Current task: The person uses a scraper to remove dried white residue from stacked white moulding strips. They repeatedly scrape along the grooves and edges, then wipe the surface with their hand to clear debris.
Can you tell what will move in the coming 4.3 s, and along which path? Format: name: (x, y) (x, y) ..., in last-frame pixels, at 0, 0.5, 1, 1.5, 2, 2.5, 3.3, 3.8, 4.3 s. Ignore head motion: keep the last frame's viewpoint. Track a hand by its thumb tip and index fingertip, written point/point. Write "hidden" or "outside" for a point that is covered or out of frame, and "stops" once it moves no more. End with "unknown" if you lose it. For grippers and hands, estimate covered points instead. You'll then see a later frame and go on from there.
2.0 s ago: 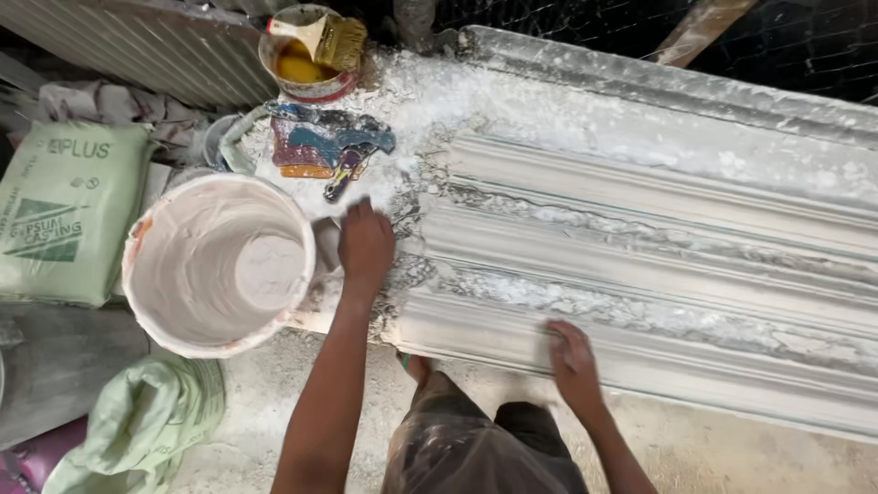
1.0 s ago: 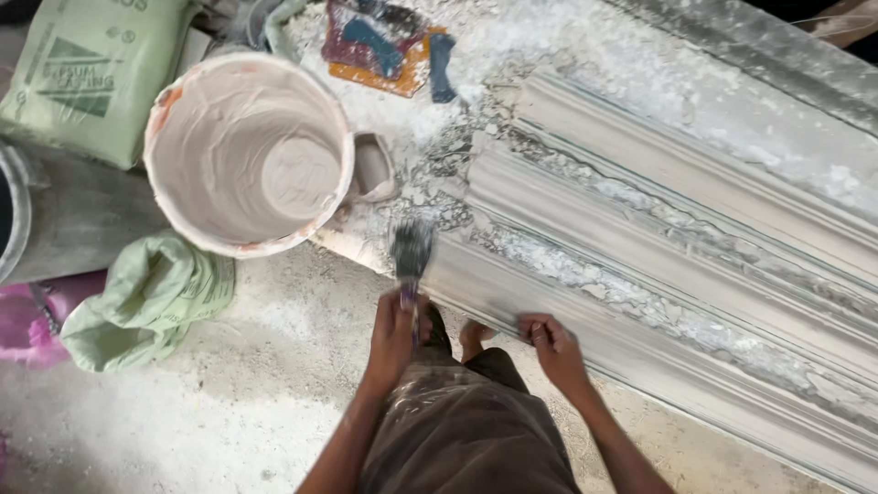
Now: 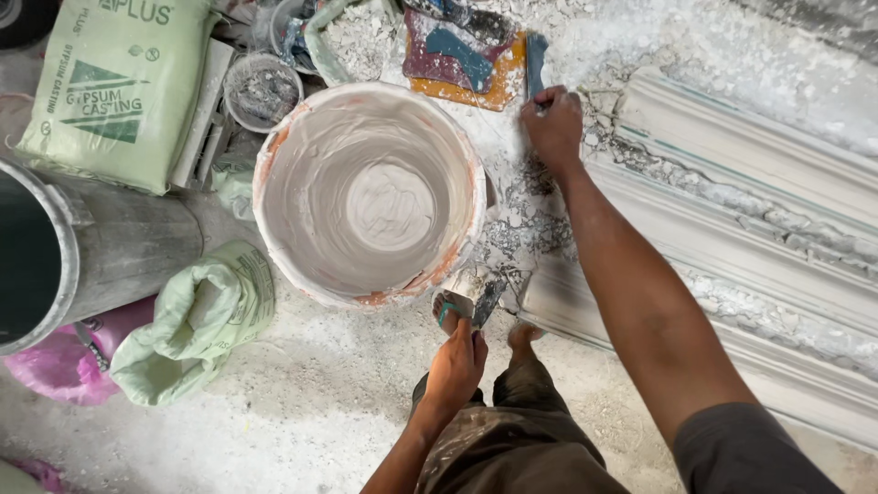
metal scraper with purple handle: (481, 313) (479, 303) (466, 315) (468, 332) (501, 330) (509, 323) (389, 337) (408, 357) (511, 326)
flat blue plastic profile scraper: (535, 65) (543, 53) (500, 67) stops
left hand: (481, 336)/(476, 338) (477, 328)/(466, 308) (476, 339)/(466, 332) (471, 364)/(466, 339) (489, 357)/(491, 327) (494, 346)/(500, 332) (397, 343)/(389, 332) (413, 379)/(407, 359) (491, 349)/(499, 327)
right hand: (528, 108)/(534, 104) (545, 83)/(540, 84) (519, 281)/(525, 271) (506, 281)/(520, 276) (511, 278)/(516, 287) (528, 268)/(519, 280) (523, 294)/(523, 284) (526, 276)/(545, 285) (517, 277)/(517, 285)

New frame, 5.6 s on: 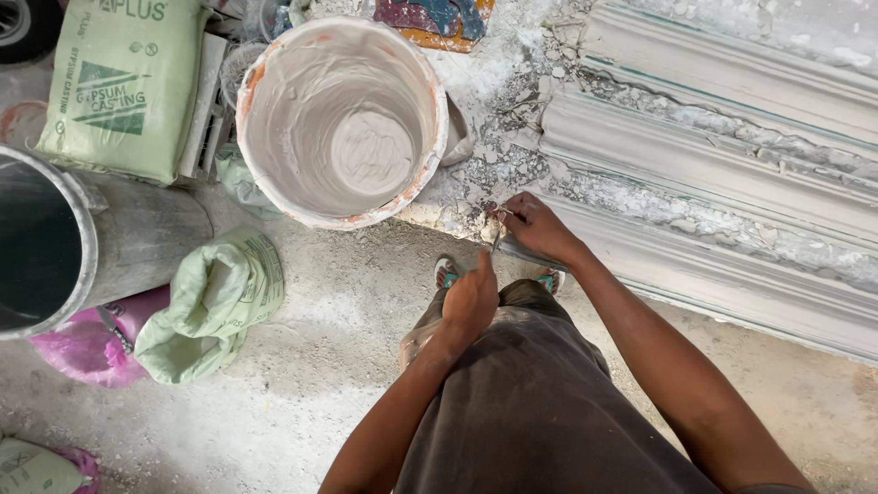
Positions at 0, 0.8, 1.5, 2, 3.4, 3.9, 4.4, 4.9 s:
left hand: (486, 282)/(482, 254) (479, 276)/(486, 254) (472, 269)/(481, 253) (478, 268)/(486, 253) (476, 269)/(484, 247) (484, 270)/(490, 244) (510, 248)/(508, 235) (493, 272)/(494, 249)
right hand: (502, 219)/(500, 219) (517, 219)/(519, 242) (543, 232)/(553, 237) (542, 239)/(531, 227) (533, 245)/(532, 218) stops

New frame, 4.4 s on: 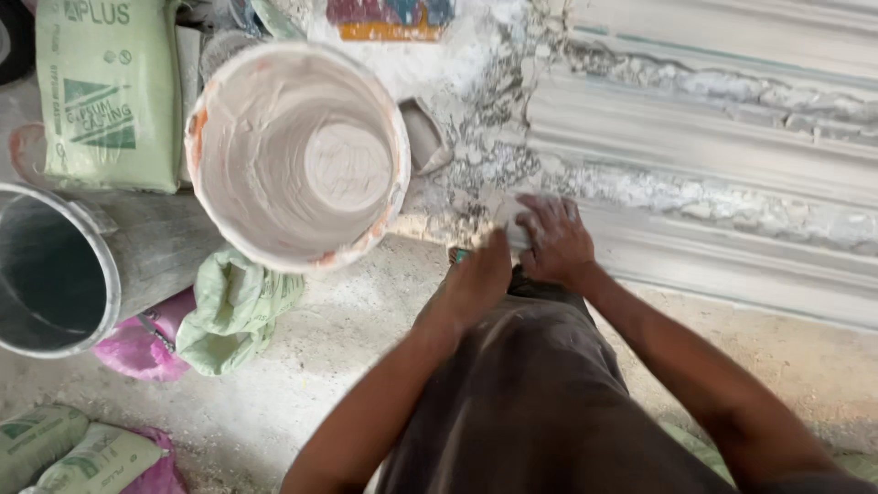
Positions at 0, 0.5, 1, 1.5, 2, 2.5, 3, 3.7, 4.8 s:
metal scraper with purple handle: (492, 258) (494, 252) (490, 233) (502, 233) (502, 215) (495, 229) (478, 257) (497, 228) (470, 224)
left hand: (502, 258)/(499, 241) (486, 283)/(487, 257) (495, 262)/(483, 230) (486, 260)/(489, 240) (500, 242)/(493, 215) (487, 259)/(489, 227) (522, 239)/(508, 222) (492, 260)/(484, 228) (498, 225)/(495, 209)
right hand: (527, 251)/(523, 223) (524, 256)/(523, 226) (530, 251)/(524, 225) (521, 237)/(526, 222) (519, 240)/(524, 212) (517, 233)/(529, 214) (528, 221)/(538, 220) (529, 223)/(539, 221) (533, 228)/(541, 221)

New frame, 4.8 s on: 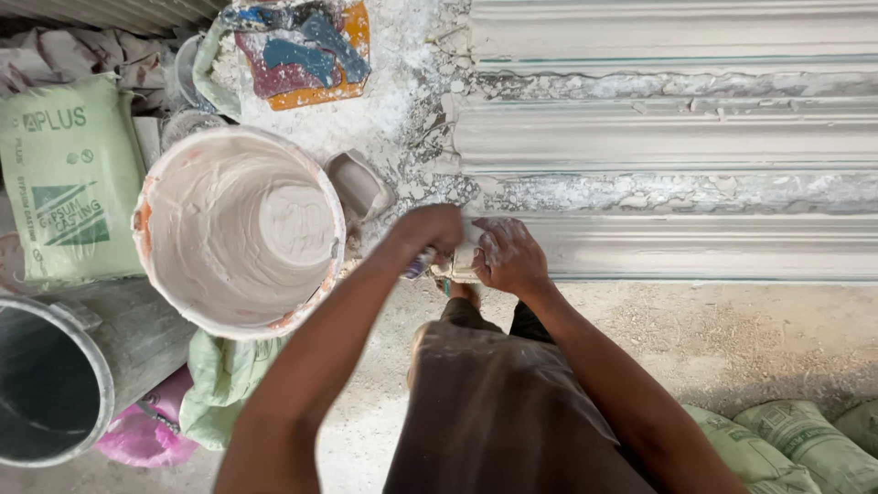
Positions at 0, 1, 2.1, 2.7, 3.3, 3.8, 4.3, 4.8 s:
metal scraper with purple handle: (425, 257) (602, 257) (534, 232) (537, 232) (507, 234) (595, 242) (565, 237) (692, 233)
long white moulding strip: (665, 248) (665, 248) (706, 251) (706, 254) (710, 255) (671, 246) stops
left hand: (450, 253)/(446, 238) (594, 268)/(563, 251) (505, 240)/(503, 235) (505, 240)/(498, 235) (477, 243)/(477, 244) (608, 244)/(581, 221) (563, 239)/(577, 228) (690, 226)/(704, 216)
right hand: (477, 251)/(484, 243) (644, 289)/(615, 245) (562, 251)/(536, 226) (558, 249)/(533, 222) (527, 249)/(507, 229) (630, 320)/(620, 270) (768, 267)/(836, 254) (767, 273)/(848, 267)

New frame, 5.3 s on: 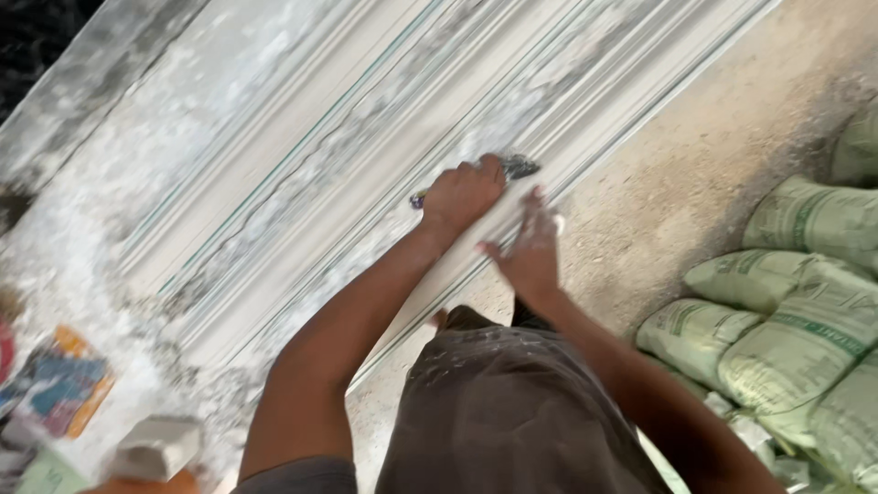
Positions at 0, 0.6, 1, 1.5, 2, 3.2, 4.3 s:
metal scraper with purple handle: (483, 178) (642, 53) outside outside outside outside outside
long white moulding strip: (549, 178) (549, 178) (549, 178) (549, 178) (549, 178) (549, 178) outside
left hand: (485, 182)/(486, 164) (636, 62)/(649, 34) outside outside outside outside outside
right hand: (470, 247)/(526, 196) (709, 49)/(761, 0) outside outside outside outside outside

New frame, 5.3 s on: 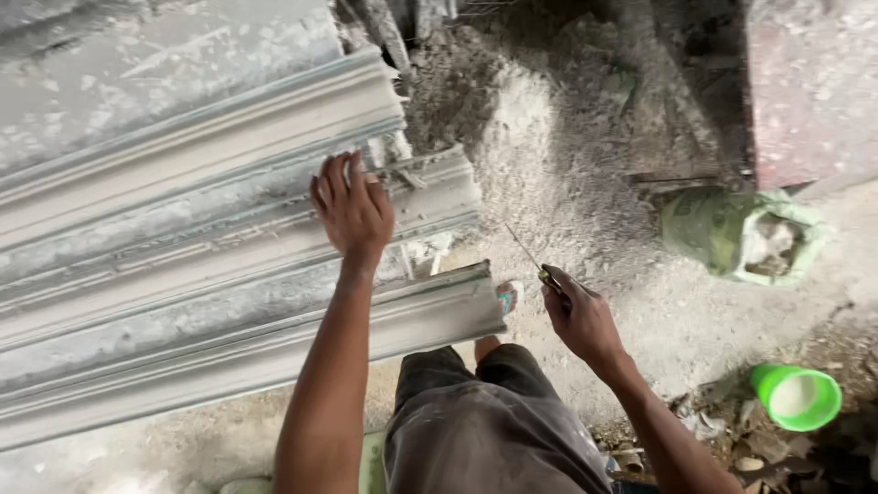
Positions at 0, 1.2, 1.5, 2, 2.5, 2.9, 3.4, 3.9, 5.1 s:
metal scraper with purple handle: (539, 269) (498, 196) (496, 194) (526, 322) (317, 436) (208, 455) (318, 387) (395, 370) (438, 389)
left hand: (368, 176)/(360, 152) (369, 179)/(358, 152) (371, 180)/(360, 153) (370, 187)/(354, 161) (314, 470)/(325, 461) (194, 482)/(205, 451) (304, 414)/(319, 401) (389, 411)/(404, 398) (435, 426)/(441, 389)
right hand: (544, 291)/(540, 269) (502, 220)/(498, 202) (496, 219)/(495, 200) (529, 351)/(532, 340) outside/(333, 473) (393, 334)/(414, 297) (375, 358)/(385, 315) (508, 355)/(514, 328) (543, 307)/(552, 298)

